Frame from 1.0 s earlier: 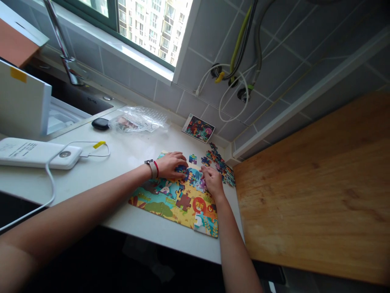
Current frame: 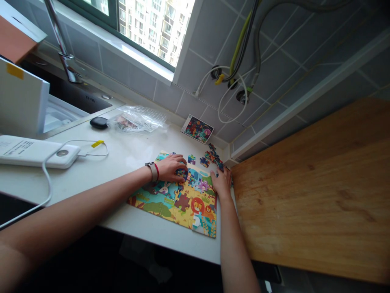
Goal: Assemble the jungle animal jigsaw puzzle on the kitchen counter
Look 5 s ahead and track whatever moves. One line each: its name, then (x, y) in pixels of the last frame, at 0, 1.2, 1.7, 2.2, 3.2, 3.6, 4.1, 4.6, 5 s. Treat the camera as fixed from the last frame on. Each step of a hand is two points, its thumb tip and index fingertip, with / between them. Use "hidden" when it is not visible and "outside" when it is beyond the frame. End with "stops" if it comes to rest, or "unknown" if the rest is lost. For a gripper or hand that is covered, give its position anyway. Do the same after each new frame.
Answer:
orange and tan puzzle piece: hidden hidden hidden (210, 157) (193, 166) (194, 167) (195, 163) (196, 166) (196, 167)
left hand: (184, 181)/(187, 172) (185, 180)/(187, 172) (185, 181)/(187, 172) (190, 167)/(189, 168) (193, 166)/(187, 173) (191, 164)/(193, 161) (190, 164)/(190, 161) (193, 170)/(188, 169) (194, 167)/(189, 170)
right hand: (212, 172)/(216, 168) (214, 171)/(218, 166) (209, 165)/(208, 160) (211, 163)/(208, 155) (196, 166)/(195, 161) (197, 165)/(197, 162) (202, 162)/(200, 161) stops

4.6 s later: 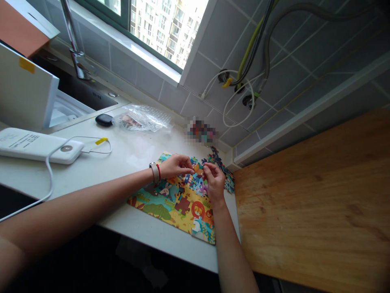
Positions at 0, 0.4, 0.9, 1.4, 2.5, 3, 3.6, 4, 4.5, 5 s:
orange and tan puzzle piece: (199, 169) (199, 170) (198, 172) (199, 169) (198, 167) (198, 167) (193, 173) (200, 171) (191, 173) (190, 181)
left hand: (196, 173)/(191, 172) (197, 170)/(191, 172) (195, 171)/(193, 171) (195, 168)/(192, 168) (194, 166)/(192, 166) (193, 165)/(192, 166) (192, 166)/(194, 166) (177, 191)/(186, 179) (167, 194)/(171, 187) (164, 183)/(168, 179)
right hand: (204, 166)/(205, 164) (205, 166)/(205, 165) (205, 166)/(204, 166) (207, 166)/(206, 165) (205, 167)/(204, 162) (205, 168)/(205, 164) (197, 172)/(196, 165) (202, 168)/(205, 169) (195, 169)/(199, 173) (191, 176)/(192, 174)

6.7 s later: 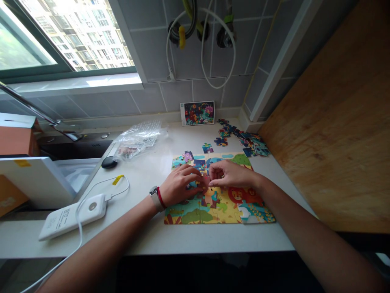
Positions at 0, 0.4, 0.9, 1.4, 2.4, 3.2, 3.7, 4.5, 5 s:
orange and tan puzzle piece: (210, 196) (211, 198) (220, 197) (221, 200) stops
dark blue puzzle piece: hidden hidden hidden hidden hidden (230, 149) (231, 148) (222, 154) (221, 155)
navy and orange puzzle piece: (221, 142) (221, 142) (221, 142) (221, 142) (221, 142) (221, 142) (221, 142) (218, 149) (216, 149)
right hand: (208, 186)/(213, 181) (214, 200)/(219, 192) (224, 201)/(223, 190) (217, 169)/(224, 169) (221, 154)/(220, 147) (224, 154)/(226, 146) (224, 152)/(225, 143) (221, 150)/(224, 147) (219, 150)/(223, 149)

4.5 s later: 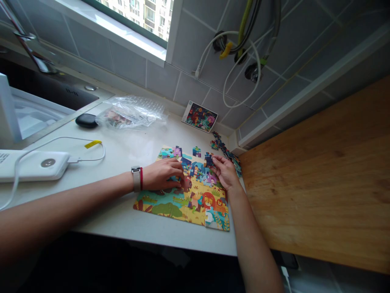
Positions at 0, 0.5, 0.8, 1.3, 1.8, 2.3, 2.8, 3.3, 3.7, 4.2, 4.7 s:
dark blue puzzle piece: (210, 162) (210, 163) (211, 165) (217, 164) (204, 189) (202, 190) (202, 190) (202, 190) hidden hidden hidden
navy and orange puzzle piece: (208, 156) (208, 156) (208, 156) (210, 157) (210, 157) (210, 157) (213, 157) (206, 167) (201, 182) (209, 188) (204, 187)
left hand: (183, 185)/(183, 182) (183, 185)/(184, 182) (182, 185)/(183, 182) (183, 185)/(183, 182) (181, 187)/(183, 184) (180, 191)/(186, 186) (183, 187)/(185, 182) (183, 197)/(189, 189) (182, 223)/(195, 207) (180, 221)/(194, 207) (181, 219)/(193, 207)
right hand: (211, 159)/(213, 157) (211, 158)/(212, 159) (210, 159)/(210, 160) (216, 158)/(217, 158) (202, 184)/(201, 183) (208, 159)/(215, 155) (211, 160)/(215, 153) (208, 165)/(208, 161) (201, 183)/(201, 183) (206, 191)/(209, 191) (201, 189)/(198, 186)

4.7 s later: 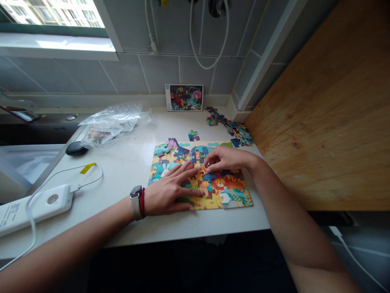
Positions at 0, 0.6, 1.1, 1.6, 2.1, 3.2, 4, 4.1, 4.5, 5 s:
dark blue puzzle piece: (206, 173) (206, 173) (206, 173) (206, 173) (206, 173) (206, 173) (206, 173) (206, 173) (224, 170) (223, 168)
right hand: (206, 173)/(204, 170) (205, 173)/(199, 167) (205, 174)/(197, 168) (205, 174)/(202, 169) (206, 179)/(205, 172) (204, 180)/(203, 169) (206, 162)/(211, 159) (212, 153)/(218, 154) (230, 180)/(231, 165) (230, 172)/(231, 163)

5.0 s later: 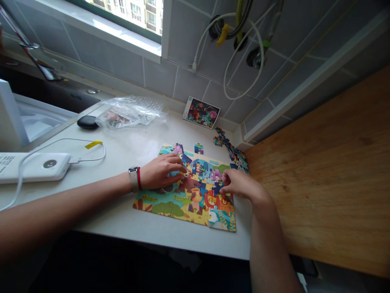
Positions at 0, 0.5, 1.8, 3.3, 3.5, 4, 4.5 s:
dark blue puzzle piece: (218, 187) (206, 175) (217, 155) (215, 158) stops
left hand: (184, 176)/(186, 175) (184, 180)/(187, 178) (184, 180)/(186, 179) (177, 154)/(180, 155) (177, 156)/(180, 158) stops
right hand: (223, 193)/(226, 185) (209, 175)/(210, 173) (221, 151)/(222, 154) (212, 158)/(213, 156) (226, 159)/(230, 155) (226, 162)/(231, 158) (217, 131)/(217, 130)

